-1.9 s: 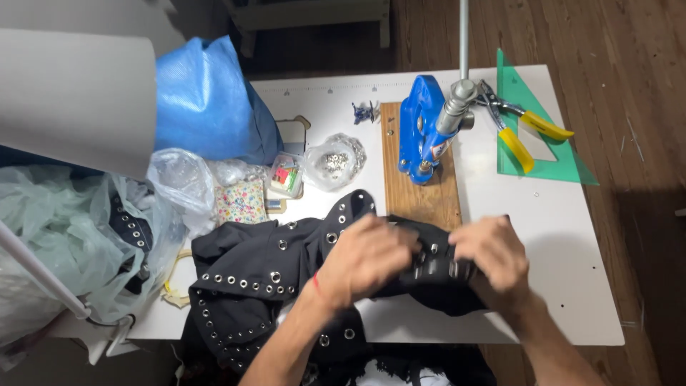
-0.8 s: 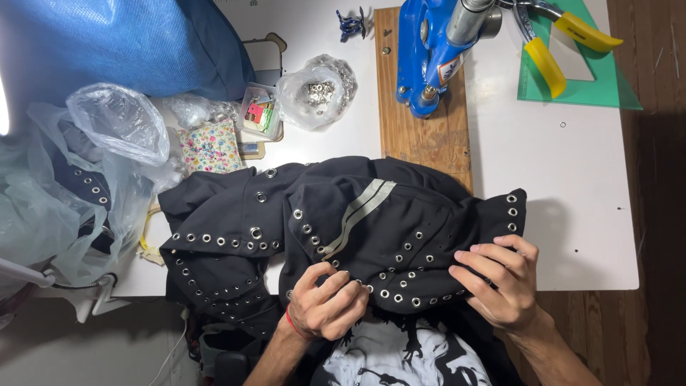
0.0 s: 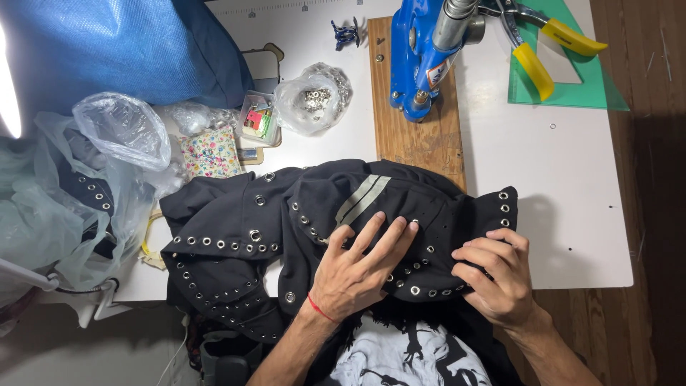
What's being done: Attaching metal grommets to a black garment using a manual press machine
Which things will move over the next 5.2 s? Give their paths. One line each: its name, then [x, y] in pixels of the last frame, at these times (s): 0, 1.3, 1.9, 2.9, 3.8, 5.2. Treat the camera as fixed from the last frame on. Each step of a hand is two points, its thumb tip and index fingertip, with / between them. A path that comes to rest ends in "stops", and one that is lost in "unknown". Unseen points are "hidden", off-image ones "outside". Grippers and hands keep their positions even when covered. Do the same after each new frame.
small metal washer ring: [553, 125] [553, 125] [553, 125] [553, 125] [553, 125] [615, 151]
left hand: [384, 254]/[413, 226] [419, 254]/[413, 226] [425, 245]/[409, 218] [389, 291]/[429, 264] [360, 277]/[421, 251] [396, 276]/[427, 267]
right hand: [479, 263]/[458, 271] [484, 291]/[476, 292] [464, 280]/[463, 292] [503, 282]/[490, 274] [506, 289]/[491, 279] [621, 150]/[622, 152]

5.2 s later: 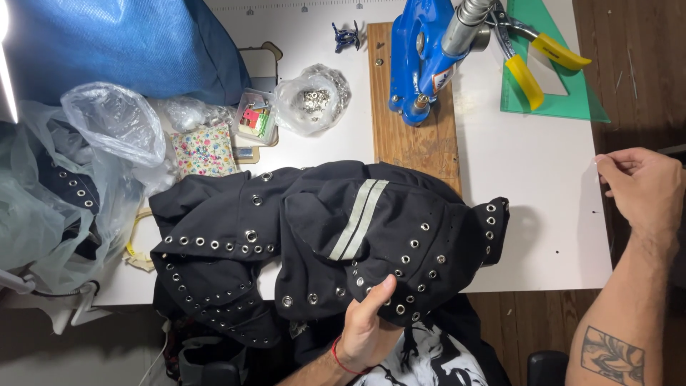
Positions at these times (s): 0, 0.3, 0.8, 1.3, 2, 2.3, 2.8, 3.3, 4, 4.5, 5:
black garment with grommets: [322, 241] [321, 240] [319, 237] [318, 238] [310, 240] [308, 239] [304, 243] [310, 245] [309, 247] stops
small metal washer ring: [596, 159] [575, 155] [531, 152] [520, 155] stops
small silver grommet: hidden hidden hidden hidden hidden hidden hidden hidden [310, 149] [437, 280] [427, 283]
left hand: [392, 277]/[423, 269] [396, 286]/[407, 249] [365, 277]/[375, 245] [352, 293]/[366, 266] [348, 313]/[372, 294] [359, 328]/[370, 284] [340, 325]/[366, 276] [371, 284]/[393, 269] [397, 297]/[383, 253] [404, 304]/[397, 260] [405, 308]/[402, 265]
right hand: [601, 158]/[601, 160] [581, 152]/[581, 154] [537, 158]/[537, 154] [344, 139]/[320, 122] [328, 98]/[315, 99] [319, 103]/[308, 100] [317, 103]/[307, 98] [312, 98]/[307, 99] [319, 154]/[313, 157] [436, 290]/[441, 283] [430, 289]/[433, 284]

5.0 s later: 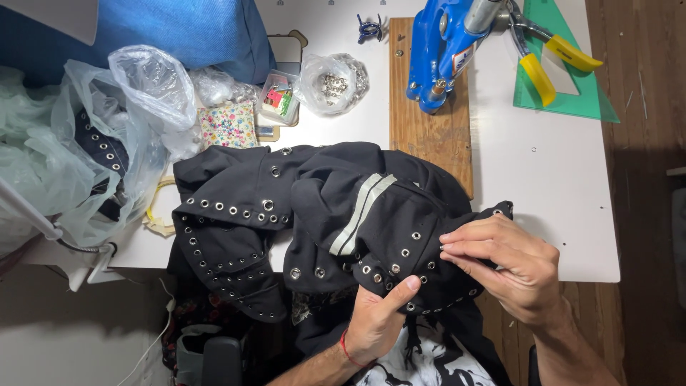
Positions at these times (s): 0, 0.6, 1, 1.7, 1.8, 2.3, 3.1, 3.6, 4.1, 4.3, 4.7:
black garment with grommets: [325, 221] [326, 221] [330, 222] [316, 216] [317, 217] [336, 218] [336, 207] [333, 217] [357, 193] [355, 189] [352, 188]
left hand: [416, 278]/[415, 240] [412, 291]/[406, 241] [425, 302]/[425, 257] [470, 242]/[473, 152] [452, 266]/[480, 129] [443, 220]/[449, 186] [446, 218]/[442, 154] [449, 213]/[445, 152] [423, 84]/[414, 66] [418, 80]/[417, 57] [419, 82]/[408, 81]
right hand: [444, 255]/[447, 249] [406, 331]/[439, 234] [445, 269]/[441, 227] [445, 223]/[445, 226] [442, 225]/[430, 221] [436, 216]/[435, 225] [437, 199]/[433, 209] [438, 197]/[437, 201] [443, 87]/[439, 85] [440, 83]/[436, 79] [433, 85]/[436, 87]

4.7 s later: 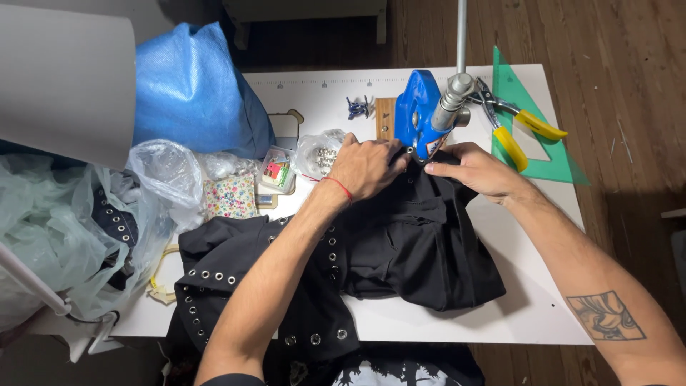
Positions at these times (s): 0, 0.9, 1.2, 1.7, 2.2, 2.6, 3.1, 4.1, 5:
black garment with grommets: [348, 257] [350, 252] [350, 253] [351, 251] [352, 254] [350, 252] [351, 254] [352, 254] [364, 255]
left hand: [406, 161]/[397, 157] [421, 141]/[410, 141] [419, 155]/[418, 153] [421, 142]/[418, 137] [414, 176]/[411, 168] [404, 184]/[405, 175] [411, 184]/[419, 173] [412, 182]/[410, 165] [375, 205]/[368, 193]
right hand: [419, 165]/[422, 165] [420, 167]/[423, 163] [423, 169]/[427, 163] [423, 165]/[425, 159] [425, 155]/[425, 149] [424, 153]/[422, 137] [427, 153]/[424, 134] [470, 152]/[475, 130] [521, 210]/[557, 199]

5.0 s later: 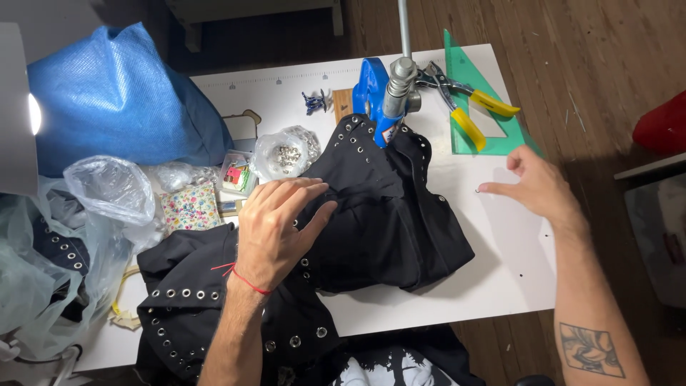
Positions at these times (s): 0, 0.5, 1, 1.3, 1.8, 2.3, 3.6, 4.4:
small metal washer ring: [477, 191] [536, 199] [436, 151] [388, 143] [382, 149] hidden hidden hidden
left hand: [333, 201]/[325, 190] [329, 216]/[321, 204] [370, 199]/[364, 172] [371, 173]/[365, 143] [373, 174]/[365, 146] [375, 175]/[374, 152] [375, 169]/[375, 163] [380, 167]/[378, 157]
right hand: [483, 189]/[514, 174] [538, 200]/[543, 201] [437, 156]/[439, 149] [390, 144]/[394, 136] [387, 150]/[394, 149] stops

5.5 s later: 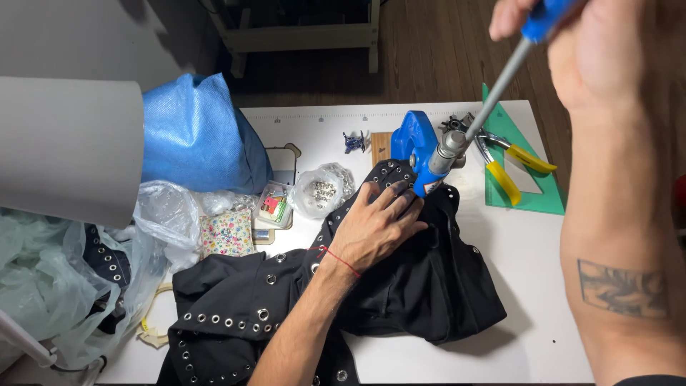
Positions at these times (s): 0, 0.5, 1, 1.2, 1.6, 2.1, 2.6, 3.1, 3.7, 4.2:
black garment with grommets: [359, 292] [360, 294] [353, 293] [356, 297] [357, 293] [354, 293] [359, 297] [325, 316] [329, 322] [325, 323]
press lever with blue grip: hidden [528, 143] [524, 205] [514, 201] [500, 54] [455, 56] stops
left hand: [427, 225]/[420, 199] [425, 227]/[419, 202] [425, 227]/[418, 203] [425, 226]/[419, 201] [427, 226]/[420, 201] [424, 222]/[418, 207] [430, 237]/[424, 219] [388, 289]/[394, 296] [367, 313]/[410, 306] [363, 358]/[396, 340]

